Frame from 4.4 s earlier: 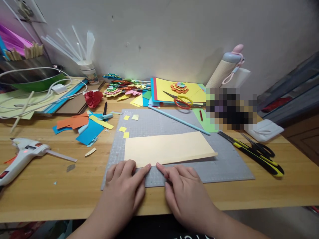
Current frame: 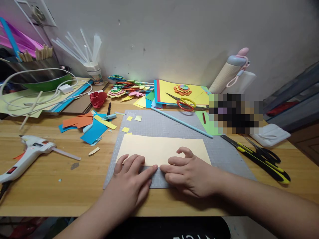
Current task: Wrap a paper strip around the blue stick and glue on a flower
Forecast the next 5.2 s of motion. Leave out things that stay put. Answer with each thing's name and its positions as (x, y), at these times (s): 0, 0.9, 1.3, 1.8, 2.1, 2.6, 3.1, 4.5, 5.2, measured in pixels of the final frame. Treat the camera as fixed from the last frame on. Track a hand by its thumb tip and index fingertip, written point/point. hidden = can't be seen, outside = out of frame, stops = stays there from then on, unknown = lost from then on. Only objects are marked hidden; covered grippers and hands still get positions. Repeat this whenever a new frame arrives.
left hand: (149, 177)/(158, 167) (146, 176)/(156, 169) (146, 177)/(157, 169) (141, 171)/(146, 154) (151, 179)/(157, 170) (158, 175)/(164, 170) (146, 179)/(155, 174) (111, 197)/(121, 192) (135, 168)/(132, 144)
right hand: (175, 183)/(172, 182) (220, 187)/(216, 186) (232, 187)/(228, 186) (196, 163)/(184, 153) (191, 167)/(180, 160) (184, 176)/(175, 167) stops

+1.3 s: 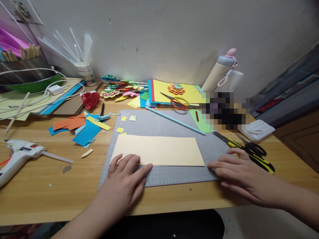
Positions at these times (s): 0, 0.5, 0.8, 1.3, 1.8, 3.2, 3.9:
left hand: (140, 176)/(151, 168) (136, 171)/(140, 153) (145, 178)/(152, 169) (153, 174)/(159, 169) (141, 179)/(150, 173) (105, 198)/(115, 193) (130, 168)/(126, 145)
right hand: (222, 181)/(219, 180) (189, 160)/(178, 151) (185, 164)/(174, 158) (178, 173)/(169, 165) stops

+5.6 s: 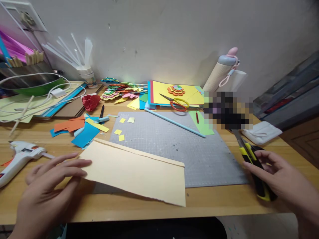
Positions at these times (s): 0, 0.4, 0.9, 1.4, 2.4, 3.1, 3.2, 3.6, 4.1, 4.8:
cream paper sheet: (136, 171) (133, 163) (127, 171) (122, 173) (122, 173) (122, 173) (123, 173) (123, 172) (122, 173) (126, 175)
black and yellow utility knife: (253, 167) (234, 181) (207, 173) (208, 171) (198, 171) (190, 164) (192, 163) (186, 163) stops
left hand: (81, 173)/(85, 177) (127, 174)/(132, 168) (152, 200)/(157, 177) (154, 176)/(161, 167) (153, 178)/(164, 166) (152, 178)/(163, 165) (152, 178)/(163, 164) (155, 178)/(162, 162) (140, 173)/(142, 159) (142, 178)/(147, 161)
right hand: (242, 162)/(248, 157) (229, 163)/(216, 170) (209, 177)/(197, 158) (208, 172)/(198, 162) (210, 175)/(192, 167) (202, 167)/(185, 162) (200, 167)/(184, 163) (194, 167)/(178, 162) (192, 167)/(178, 163) (195, 168)/(179, 164)

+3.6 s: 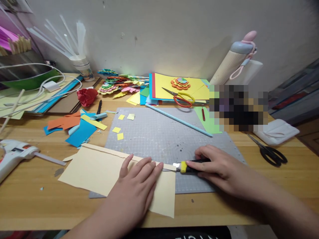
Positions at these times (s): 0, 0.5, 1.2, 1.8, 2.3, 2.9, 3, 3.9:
cream paper sheet: (121, 176) (120, 177) (125, 179) (125, 179) (124, 180) (125, 179) (125, 179) (141, 183)
black and yellow utility knife: (191, 167) (189, 167) (191, 168) (191, 167) (180, 164) (178, 162) (178, 162) (186, 154)
left hand: (156, 183)/(165, 165) (140, 177)/(143, 161) (142, 182)/(148, 164) (144, 181)/(148, 164) (143, 181)/(148, 163) (134, 181)/(134, 158) (134, 181)/(132, 158) (146, 188)/(144, 161)
right hand: (201, 170)/(183, 165) (198, 171)/(182, 166) (202, 172)/(184, 167) (199, 171)/(181, 167) (191, 169)/(174, 164) (185, 166)/(169, 162) (186, 166)/(170, 161) (191, 156)/(176, 156)

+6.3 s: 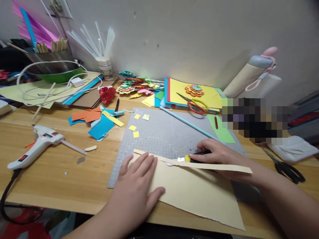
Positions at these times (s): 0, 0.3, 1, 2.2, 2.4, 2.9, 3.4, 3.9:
narrow cream paper strip: (194, 165) (196, 166) (200, 165) (196, 167) (197, 170) (196, 171) (192, 173) (200, 149)
black and yellow utility knife: (196, 157) (191, 155) (179, 152) (169, 150) (163, 149) (159, 148) (153, 145) (189, 133)
left hand: (161, 187)/(159, 160) (153, 182)/(152, 159) (151, 181)/(145, 155) (144, 181)/(135, 148) (144, 182)/(136, 148) (144, 182)/(139, 151) (145, 182)/(144, 157) (141, 183)/(141, 161)

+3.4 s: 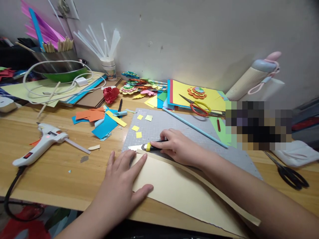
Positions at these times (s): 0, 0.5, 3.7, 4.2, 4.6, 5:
cream paper sheet: (183, 191) (184, 192) hidden (189, 91) stops
narrow cream paper strip: (194, 174) (203, 150) stops
black and yellow utility knife: (157, 145) (192, 134) (195, 131) stops
layered multicolor paper flower: (197, 92) (197, 92) (197, 92) (204, 78) (209, 81) (193, 81)
left hand: (147, 182)/(147, 157) (144, 183)/(144, 160) (136, 137)/(137, 138) (136, 137)/(137, 139) (136, 138)/(138, 140) (138, 135)/(138, 135)
right hand: (163, 149)/(150, 146) (197, 140)/(191, 132) unknown

